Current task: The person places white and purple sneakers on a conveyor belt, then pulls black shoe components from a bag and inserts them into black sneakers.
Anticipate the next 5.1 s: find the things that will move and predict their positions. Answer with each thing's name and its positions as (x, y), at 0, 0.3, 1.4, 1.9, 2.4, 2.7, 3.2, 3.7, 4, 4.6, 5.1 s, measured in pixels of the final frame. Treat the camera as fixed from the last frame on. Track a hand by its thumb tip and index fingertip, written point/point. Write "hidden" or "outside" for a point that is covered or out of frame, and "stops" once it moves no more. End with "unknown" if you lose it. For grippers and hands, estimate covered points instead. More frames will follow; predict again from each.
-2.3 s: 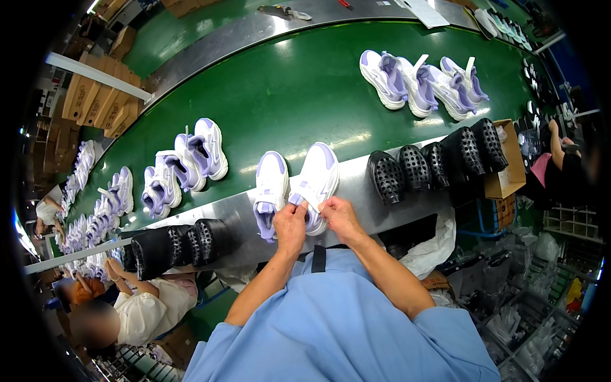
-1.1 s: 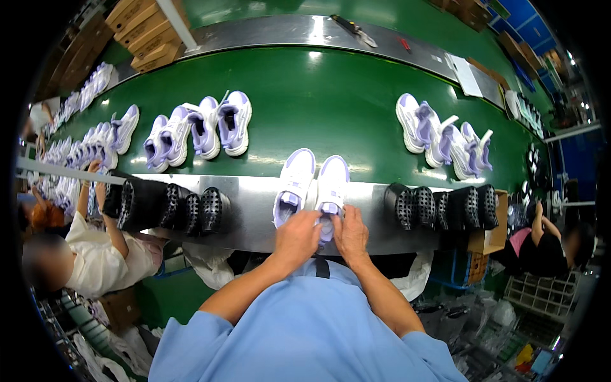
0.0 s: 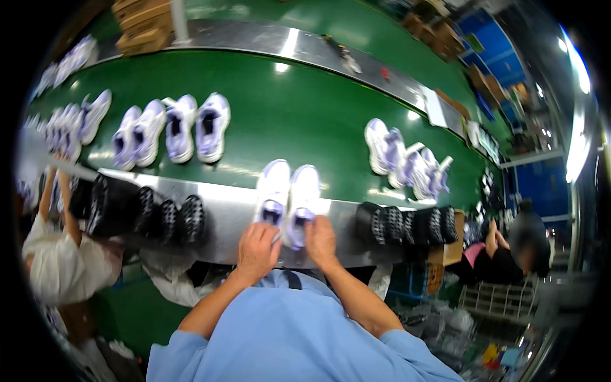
white and purple sneaker: (272, 196) (259, 189) (222, 134) stops
white and purple sneaker: (303, 202) (281, 198) (249, 133) stops
white and purple sneaker: (380, 146) (380, 146) (310, 171) (295, 211) (304, 204) stops
white and purple sneaker: (400, 160) (400, 160) (343, 173) (321, 213) (320, 218) (322, 219) (331, 215) (326, 210) (323, 213) (330, 214) (338, 210)
black perforated shoe insert: (409, 226) (409, 226) (409, 226) (409, 226) (402, 232) (331, 237) (332, 226) (323, 218) (325, 220) hidden hidden
black perforated shoe insert: hidden hidden hidden hidden hidden hidden hidden hidden (193, 217) (183, 215) (237, 211)
left hand: (279, 242)/(273, 226) (283, 251)/(285, 234) (318, 176)/(304, 134) (296, 218)/(302, 177) (318, 213)/(309, 207) (323, 215)/(317, 209) (326, 218)/(337, 194) (318, 222)/(312, 197) (309, 239)/(299, 217) (199, 225)/(191, 220) (244, 238)/(228, 221)
right hand: (308, 224)/(313, 221) (298, 223)/(301, 213) (323, 200)/(327, 189) (408, 243)/(421, 246) (398, 254)/(405, 259) (334, 249)/(343, 257) (335, 238)/(348, 228) (325, 223)/(332, 220) (328, 225)/(334, 222) (330, 245)/(340, 243) (271, 231)/(272, 219)

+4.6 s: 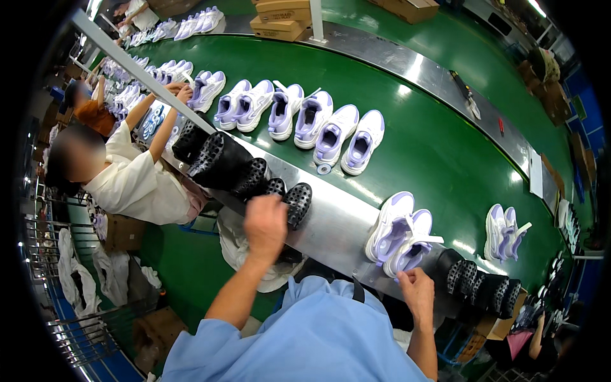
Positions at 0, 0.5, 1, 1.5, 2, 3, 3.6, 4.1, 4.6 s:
white and purple sneaker: (390, 227) (390, 227) (390, 227) (398, 226) (389, 224) (394, 226) (389, 231) (386, 246) (383, 258)
white and purple sneaker: (411, 244) (423, 243) stops
black perforated shoe insert: (274, 192) (329, 206) (377, 259) (400, 246) hidden hidden hidden hidden hidden
left hand: (285, 207)/(280, 200) (324, 234)/(316, 213) (385, 240)/(386, 233) (392, 228)/(395, 225) (384, 232)/(387, 225) (378, 240)/(385, 234) (364, 254)/(371, 240) (351, 252)/(360, 233) (353, 247)/(377, 235)
right hand: (399, 274)/(408, 275) (352, 237)/(357, 228) (377, 275)/(393, 272) (396, 258)/(407, 264) (379, 235)/(384, 238) (405, 237)/(400, 240) (400, 234)/(394, 233) (393, 250)/(392, 250) (375, 255)/(377, 254)

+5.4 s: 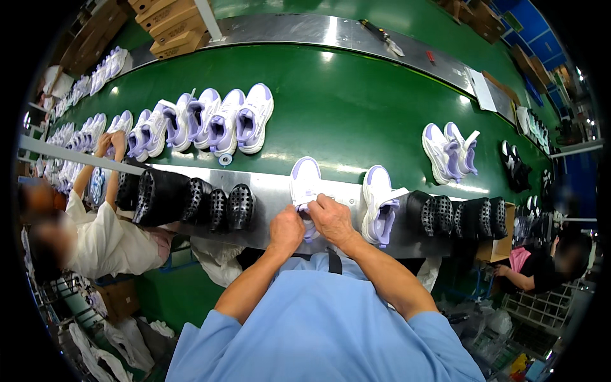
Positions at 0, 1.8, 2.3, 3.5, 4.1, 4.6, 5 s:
white and purple sneaker: (306, 194) (324, 193) (324, 193) (312, 196) (292, 162) (252, 124) (252, 124)
white and purple sneaker: (378, 204) (378, 194) (368, 195) (354, 197) (320, 169) (284, 129) (284, 129)
white and purple sneaker: (439, 153) (439, 153) (439, 153) (439, 153) (439, 153) (412, 143) (354, 188)
white and purple sneaker: (461, 148) (461, 148) (461, 148) (461, 148) (461, 148) (431, 144) (375, 180)
left hand: (297, 214)/(294, 215) (357, 224)/(359, 219) (352, 215)/(341, 216) (308, 241)/(316, 229) (311, 199)/(312, 187) (319, 204)/(316, 194) (348, 199)/(342, 172)
right hand: (308, 214)/(312, 208) (356, 218)/(357, 222) (353, 218)/(352, 223) (352, 217)/(363, 208) (407, 184)/(416, 175) (421, 148)/(427, 140) (354, 206)/(364, 198)

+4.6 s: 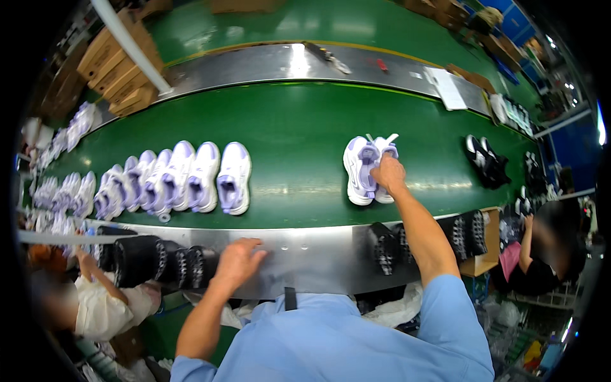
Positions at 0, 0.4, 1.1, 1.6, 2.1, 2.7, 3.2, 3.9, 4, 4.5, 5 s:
white and purple sneaker: (360, 170) (282, 241) (290, 268) (290, 268) (290, 268) (290, 268) (290, 268) (299, 242) (297, 246) (291, 250) (288, 245)
white and purple sneaker: (385, 166) (311, 225) (317, 250) (322, 249) (320, 247) (317, 247) (325, 238) (325, 246) (323, 247) (317, 252) (317, 252)
black perforated shoe insert: hidden (426, 240) (426, 240) (426, 239) (336, 282) (326, 265) (325, 244) (332, 252) (332, 253) hidden hidden
black perforated shoe insert: hidden hidden hidden hidden hidden hidden hidden (170, 256) (170, 256) (165, 256) (258, 279)
left hand: (262, 254)/(258, 244) (286, 249)/(273, 224) (315, 232)/(302, 235) (313, 242)/(307, 236) (315, 242)/(308, 236) (316, 244)/(316, 239) (320, 253)/(322, 220) (291, 265)/(282, 248) (283, 271)/(276, 256) (171, 275)/(156, 271) (245, 282)/(234, 252)
right hand: (376, 170)/(384, 159) (302, 249)/(312, 239) (332, 261)/(336, 254) (421, 251)/(431, 258) (338, 298)/(350, 302) (332, 274)/(342, 279) (326, 255)/(337, 250) (326, 259)/(341, 253) (334, 267)/(352, 265) (292, 285)/(303, 283) (253, 292)/(253, 276)

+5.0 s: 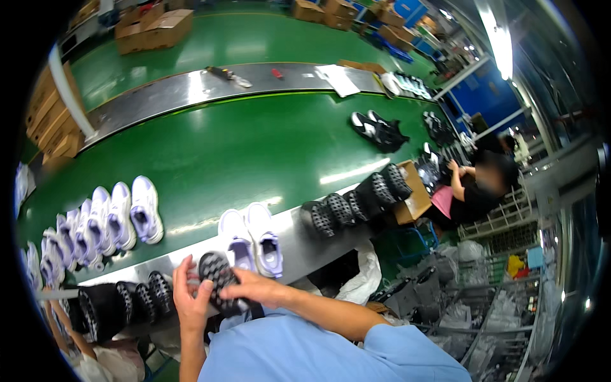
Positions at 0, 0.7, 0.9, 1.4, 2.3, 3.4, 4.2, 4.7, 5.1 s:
white and purple sneaker: (237, 241) (237, 241) (236, 244) (232, 242) (235, 248) (241, 260) (237, 276) (214, 256) (215, 256)
black perforated shoe insert: (221, 281) (254, 286) (256, 269) hidden hidden hidden hidden hidden hidden
left hand: (210, 283)/(190, 259) (239, 258)/(234, 254) (238, 245)/(234, 238) (242, 249)/(236, 248) (231, 269)/(226, 254) (220, 286)/(217, 262) (213, 283)/(222, 257) (215, 279)/(210, 278) (212, 281)/(206, 278)
right hand: (221, 292)/(215, 281) (260, 295)/(273, 285) (267, 278)/(282, 275) (248, 261)/(249, 258) (242, 257)/(239, 251) (245, 267)/(247, 265) (228, 276)/(238, 273) (226, 274)/(229, 268) (251, 262)/(252, 249)

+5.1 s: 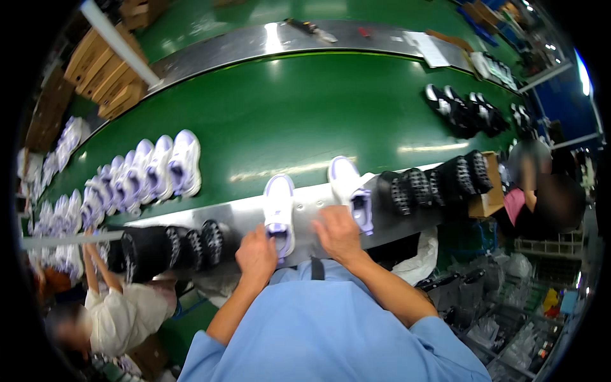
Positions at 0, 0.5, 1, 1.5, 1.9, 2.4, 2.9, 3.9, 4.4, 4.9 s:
white and purple sneaker: (279, 212) (278, 213) (278, 213) (278, 213) (278, 213) (278, 213) (278, 213) (278, 213) (268, 213) (181, 161)
white and purple sneaker: (350, 193) (349, 194) (349, 186) (337, 189) (333, 190) (330, 195) (325, 196) (320, 197) (294, 208) (208, 155)
left hand: (270, 238)/(264, 234) (326, 212)/(323, 203) (329, 217)/(324, 201) (335, 222)/(330, 217) (327, 212)/(319, 217) (317, 209)/(309, 217) (315, 212)/(309, 223) (317, 234)/(315, 227) (303, 257)/(301, 242) (205, 183)/(202, 168)
right hand: (317, 224)/(322, 211) (346, 211)/(351, 194) (358, 211)/(346, 198) (343, 220)/(351, 213) (321, 218)/(324, 223) (336, 202)/(335, 212) (331, 209)/(332, 214) (329, 221)/(335, 221) (312, 230)/(320, 227) (374, 257)/(375, 255)

